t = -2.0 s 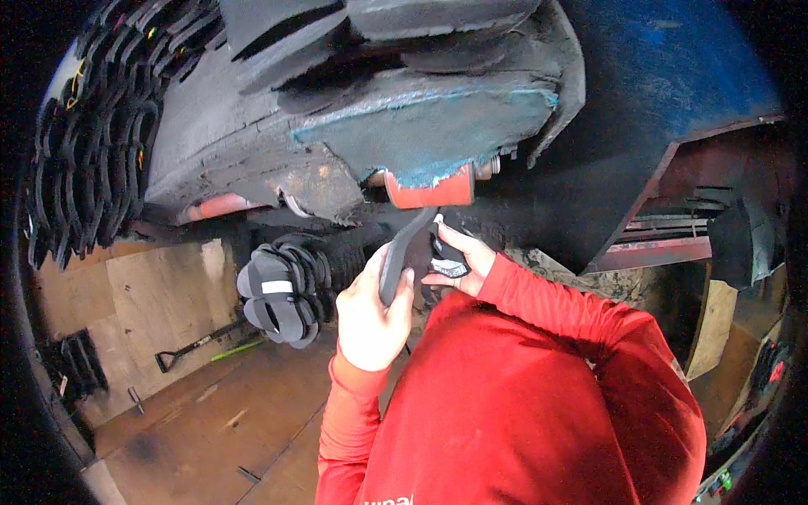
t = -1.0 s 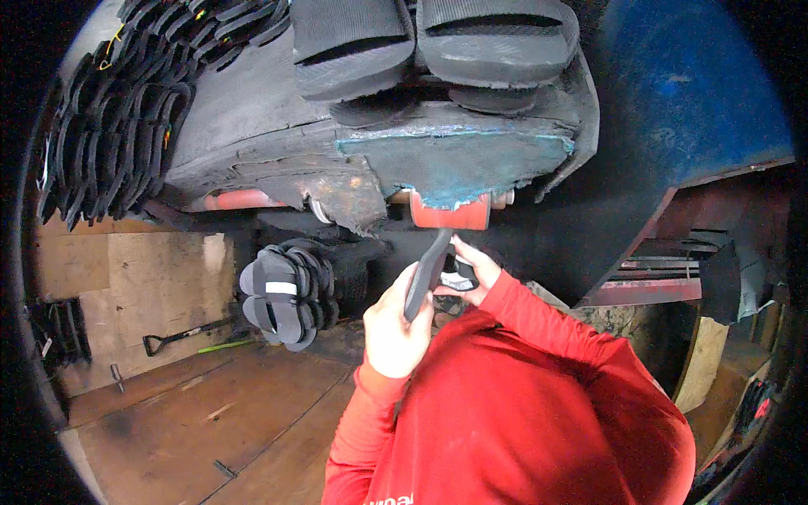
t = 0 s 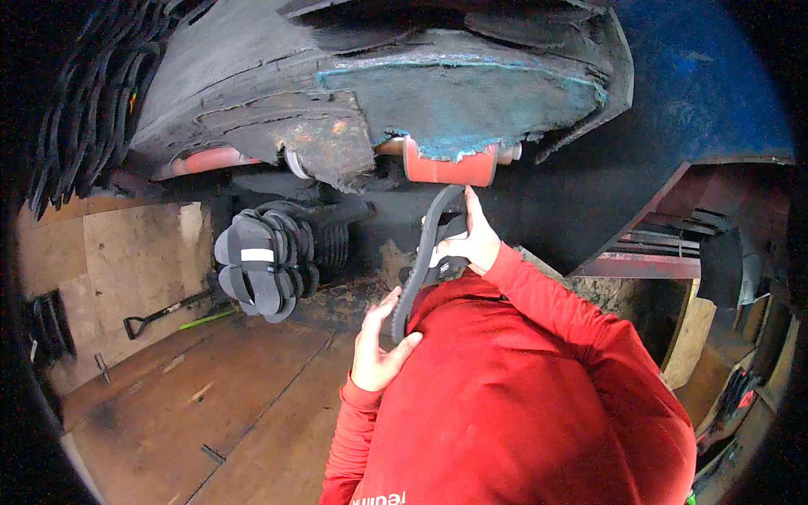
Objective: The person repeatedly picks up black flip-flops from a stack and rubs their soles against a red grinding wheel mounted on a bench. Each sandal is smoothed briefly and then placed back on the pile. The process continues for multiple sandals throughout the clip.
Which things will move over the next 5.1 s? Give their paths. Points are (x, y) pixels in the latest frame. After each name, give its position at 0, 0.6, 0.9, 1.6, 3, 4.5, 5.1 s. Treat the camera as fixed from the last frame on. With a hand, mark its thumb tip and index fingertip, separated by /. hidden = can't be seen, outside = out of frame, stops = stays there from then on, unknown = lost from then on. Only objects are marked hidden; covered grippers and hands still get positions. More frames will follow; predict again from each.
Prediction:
black slide sandal with white stripe: (423, 259) (436, 247) (443, 254) (439, 215) (421, 288) outside outside
black slide sandal with white stripe: (256, 263) (256, 263) (256, 263) (256, 263) (256, 263) (273, 262) (441, 220)
left hand: (419, 336)/(395, 290) (463, 219)/(455, 188) (456, 258)/(437, 197) (446, 220)/(432, 202) (388, 281)/(377, 244) (270, 233)/(241, 213) (453, 227)/(438, 201)
right hand: (439, 245)/(453, 188) (455, 196)/(444, 192) (450, 229)/(444, 194) (424, 257)/(438, 206) (465, 256)/(457, 234) unknown

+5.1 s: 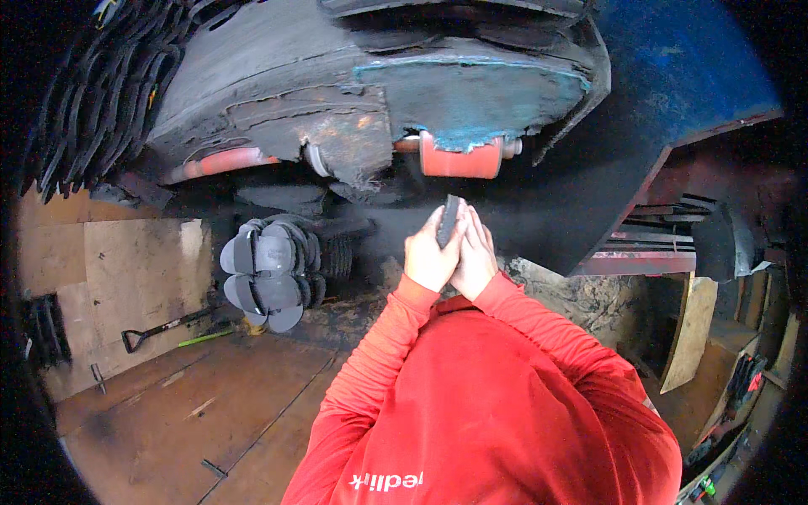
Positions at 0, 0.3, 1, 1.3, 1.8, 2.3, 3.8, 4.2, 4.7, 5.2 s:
black slide sandal with white stripe: (448, 221) (432, 207) (434, 208) (436, 205) (429, 219) (426, 226) (450, 222) (456, 221) (441, 225) (445, 227)
left hand: (460, 224)/(445, 202) (451, 200)/(438, 191) (448, 207)/(432, 194) (451, 203)/(435, 193) (434, 240)/(416, 215) (430, 239)/(414, 205) (449, 229)/(435, 199) (463, 229)/(451, 189) (467, 243)/(446, 196) (451, 257)/(437, 203)
right hand: (438, 259)/(458, 203) (432, 250)/(440, 192) (433, 255)/(430, 214) (434, 251)/(431, 209) (441, 261)/(444, 215) (442, 195)/(429, 186) (470, 201)/(451, 198) (468, 204)/(451, 201) (450, 207)/(454, 189) (457, 203)/(456, 180)

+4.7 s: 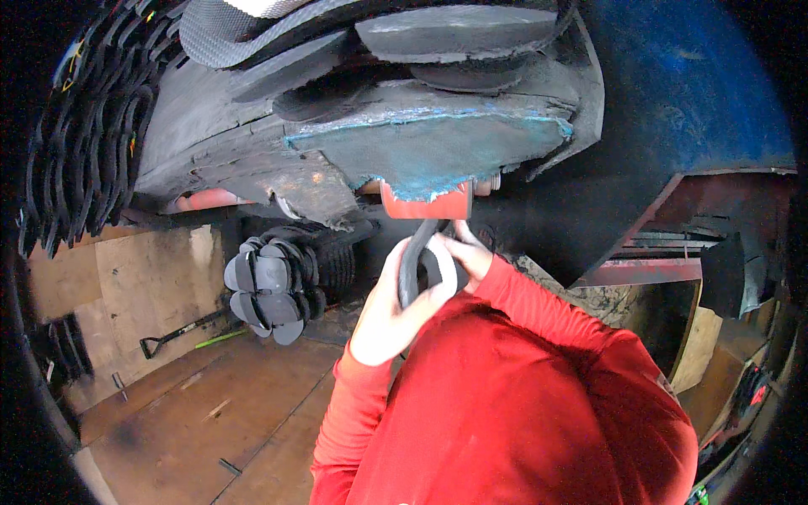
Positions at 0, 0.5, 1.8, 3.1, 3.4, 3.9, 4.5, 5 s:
black slide sandal with white stripe: (419, 260) (423, 264) (426, 290) (431, 240) (442, 288) (440, 237) (436, 231) (435, 249)
left hand: (438, 289)/(419, 237) (423, 303)/(410, 245) (416, 354)/(406, 299) (438, 237)/(418, 236) (449, 219)/(426, 235) (449, 248)/(434, 222) (446, 243)/(431, 224) (414, 277)/(401, 252)
right hand: (433, 235)/(443, 207) (439, 233)/(442, 202) (434, 273)/(440, 217) (420, 300)/(424, 242) (432, 282)/(423, 236) (449, 262)/(444, 230) (442, 255)/(435, 234) (472, 221)/(456, 210)

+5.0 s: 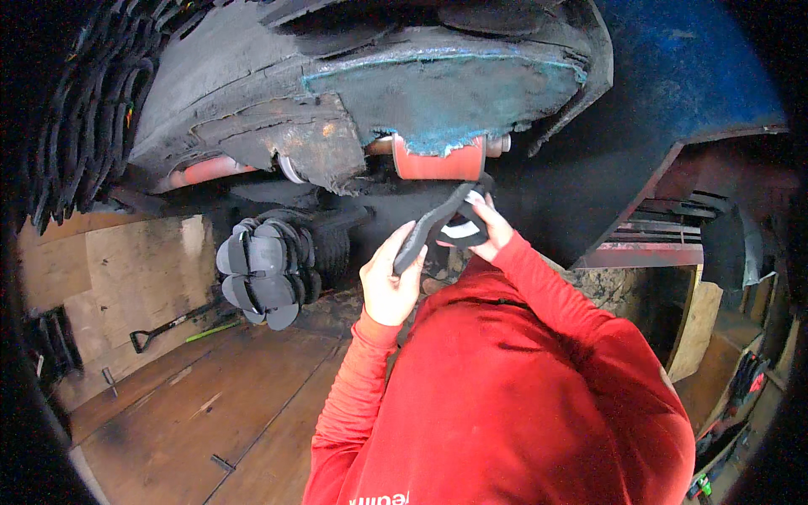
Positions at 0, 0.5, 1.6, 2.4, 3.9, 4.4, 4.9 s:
black slide sandal with white stripe: (439, 221) (448, 201) (437, 239) (432, 214) (415, 209) (417, 211) (300, 272)
left hand: (420, 247)/(407, 220) (438, 209)/(428, 197) (429, 280)/(418, 244) (437, 213)/(411, 202) (424, 207)/(406, 193) (418, 224)/(411, 205) (211, 343)/(204, 263)
right hand: (476, 195)/(458, 186) (470, 191)/(461, 190) (460, 197)/(444, 192) (428, 278)/(423, 219) (415, 258)/(429, 191) (441, 264)/(433, 218) (432, 296)/(370, 261)

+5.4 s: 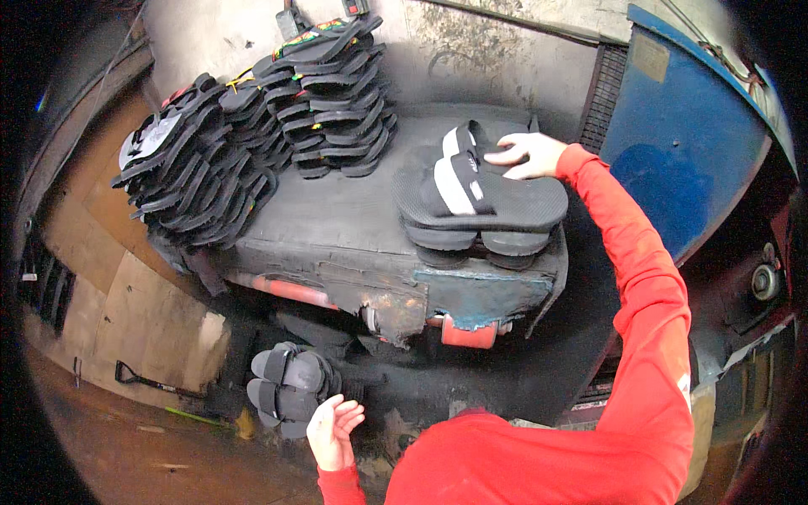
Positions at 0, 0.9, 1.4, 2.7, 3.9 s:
black slide sandal with white stripe: (486, 148) (489, 157) (502, 155) hidden hidden
plain black slide sandal: (280, 400) (280, 400) (296, 399) (453, 365) (441, 374)
left hand: (323, 407)/(336, 396) (301, 415)/(309, 410) (259, 379)/(247, 390) (462, 357)/(452, 359) (443, 383)/(435, 366)
right hand: (508, 175)/(488, 150) (514, 200)/(501, 179) (590, 274)/(580, 244) (447, 401)/(452, 366) (443, 403)/(446, 378)

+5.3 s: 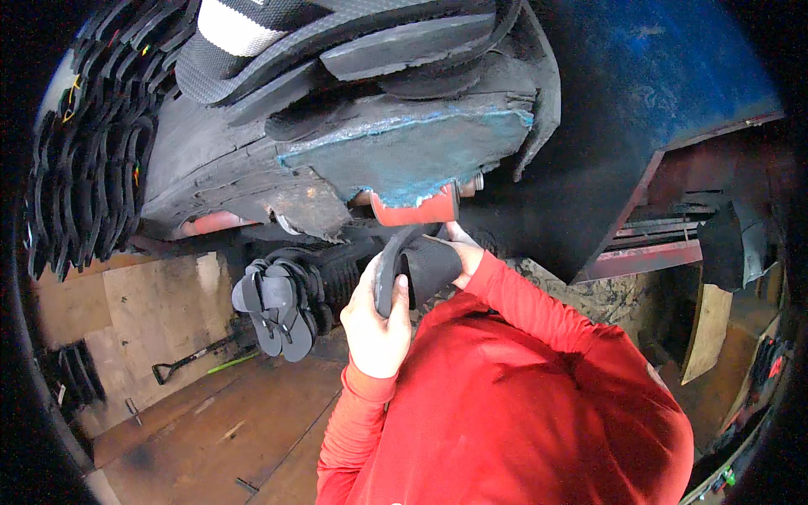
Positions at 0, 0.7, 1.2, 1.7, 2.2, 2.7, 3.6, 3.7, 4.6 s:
plain black slide sandal: (407, 263) (404, 271) (406, 301) (405, 301) (419, 283) (432, 293) (421, 246) (422, 246) (424, 257)
left hand: (400, 280)/(381, 255) (396, 303)/(376, 271) (395, 337)/(377, 303) (396, 353)/(374, 322) (424, 280)/(408, 241) (433, 250)/(426, 217) (431, 246)/(421, 235) (432, 251)/(421, 233) (415, 280)/(400, 256)
right hand: (424, 244)/(432, 210) (431, 222)/(409, 227) (416, 268)/(428, 225) (414, 268)/(423, 222) (412, 304)/(427, 224) (428, 280)/(419, 217) (434, 281)/(429, 248) (433, 269)/(430, 241) (476, 232)/(457, 226)

